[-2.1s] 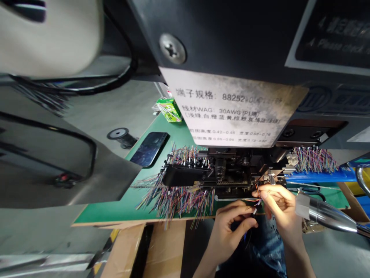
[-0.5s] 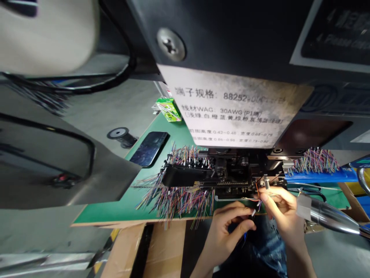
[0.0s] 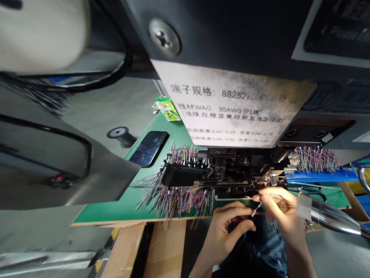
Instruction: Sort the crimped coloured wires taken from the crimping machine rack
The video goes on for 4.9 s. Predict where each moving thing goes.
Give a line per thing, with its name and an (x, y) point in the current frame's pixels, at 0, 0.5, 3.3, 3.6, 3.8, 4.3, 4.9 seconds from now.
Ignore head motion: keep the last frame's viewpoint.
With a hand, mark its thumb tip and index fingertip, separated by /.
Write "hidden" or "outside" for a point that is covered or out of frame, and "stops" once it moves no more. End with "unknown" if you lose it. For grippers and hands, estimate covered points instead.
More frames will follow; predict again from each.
short black cable with coloured wires: hidden hidden (215, 200) (217, 196) (212, 200) (214, 221) (215, 219)
left hand: (254, 221)/(257, 217) (252, 221)/(256, 215) (211, 208)/(218, 207) (215, 199)/(215, 205) (208, 204)/(210, 216) (212, 220)/(212, 230) (207, 219)/(213, 222)

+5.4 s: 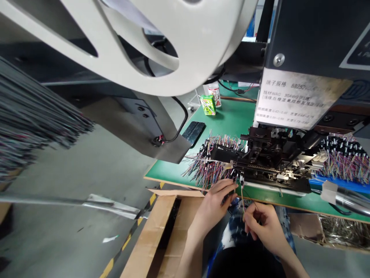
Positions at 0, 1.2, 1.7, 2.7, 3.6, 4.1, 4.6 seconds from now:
short black cable with coloured wires: (242, 190) (282, 219) (284, 211) (282, 208) (273, 206) stops
left hand: (232, 191)/(241, 187) (280, 233)/(271, 240) (287, 203)/(280, 201) (284, 202)/(282, 205) (274, 193)/(272, 199) (271, 200)/(271, 207) (271, 202)/(273, 209)
right hand: (240, 212)/(246, 226) (285, 219)/(277, 209) (283, 217)/(275, 209) (279, 211)/(273, 209) (269, 211)/(268, 213) (273, 211)/(268, 209) (276, 211)/(268, 207)

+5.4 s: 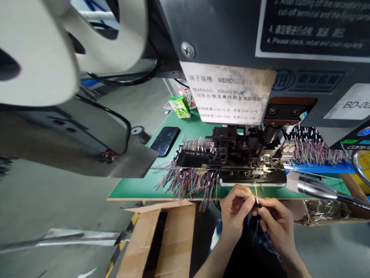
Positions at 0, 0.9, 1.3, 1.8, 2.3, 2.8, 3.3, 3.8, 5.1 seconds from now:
short black cable with coloured wires: (257, 203) (255, 198) (257, 197) (261, 197) (258, 200) (257, 198) (259, 193) stops
left hand: (253, 197)/(253, 202) (253, 194)/(252, 200) (258, 194)/(254, 200) (259, 202)/(260, 196) (265, 210)/(264, 210) (264, 206)/(261, 207) (263, 200)/(262, 203) stops
right hand: (256, 207)/(254, 201) (256, 202)/(252, 202) (258, 203)/(252, 206) (261, 201)/(255, 194) (264, 193)/(262, 183) (258, 185)/(259, 180) (259, 180)/(256, 178) (258, 179)/(255, 179) (258, 178)/(255, 175)

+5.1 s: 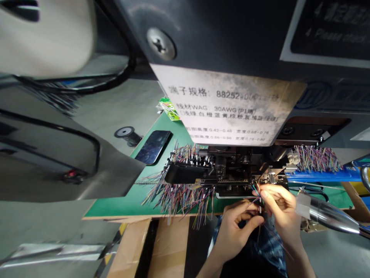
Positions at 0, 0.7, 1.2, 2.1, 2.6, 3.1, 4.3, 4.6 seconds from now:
short black cable with coloured wires: (260, 208) (259, 219) (259, 209) (259, 209) (259, 213) (260, 211) (258, 210) (258, 218)
left hand: (265, 217)/(264, 217) (261, 228)/(260, 229) (261, 216)/(259, 215) (260, 216)/(262, 218) (262, 223)/(262, 223) (261, 219)/(262, 218) (260, 218)/(261, 218) (264, 229)/(260, 229)
right hand: (260, 192)/(257, 189) (261, 201)/(263, 209) (262, 194)/(261, 191) (260, 195)/(255, 190) (262, 198)/(259, 198) (262, 195)/(259, 192) (260, 193)/(255, 191) (261, 201)/(259, 202)

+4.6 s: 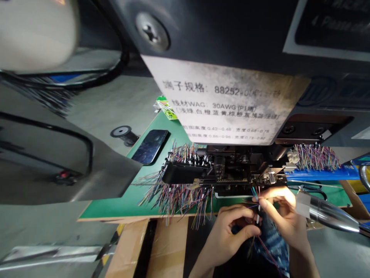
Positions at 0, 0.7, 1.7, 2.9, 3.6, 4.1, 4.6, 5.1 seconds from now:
short black cable with coloured wires: (258, 218) (258, 207) (258, 212) (258, 212) (258, 208) (257, 220) (257, 211) (259, 209)
left hand: (263, 228)/(260, 229) (260, 214)/(261, 215) (260, 220)/(259, 219) (259, 219)/(260, 220) (258, 213)/(260, 215) (259, 224)/(258, 229) (257, 215)/(259, 216) (259, 213)/(261, 213)
right hand: (260, 200)/(258, 202) (259, 190)/(256, 189) (261, 195)/(257, 193) (260, 196)/(257, 192) (260, 191)/(255, 189) (259, 203)/(256, 209) (261, 198)/(257, 195) (263, 194)/(261, 191)

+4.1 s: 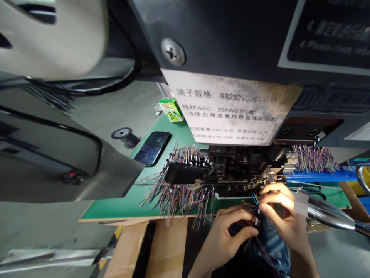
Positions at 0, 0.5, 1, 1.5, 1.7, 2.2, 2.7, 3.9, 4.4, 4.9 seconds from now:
short black cable with coloured wires: (257, 220) (257, 212) (259, 210) (259, 209) (259, 209) (259, 209) (259, 209) (259, 208) (259, 207) (258, 222)
left hand: (259, 225)/(258, 230) (257, 216)/(259, 216) (259, 213)/(261, 214) (259, 212)/(261, 213) (260, 213)/(261, 214) (259, 214)/(260, 214) (259, 214)/(260, 214) (260, 213)/(261, 212) (259, 213)/(260, 211) (262, 229)/(259, 234)
right hand: (259, 204)/(256, 209) (261, 199)/(257, 196) (263, 195)/(261, 192) (263, 195)/(262, 192) (263, 196)/(262, 192) (262, 196)/(258, 194) (262, 197)/(258, 194) (262, 193)/(260, 191) (260, 191)/(259, 188) (261, 203)/(261, 210)

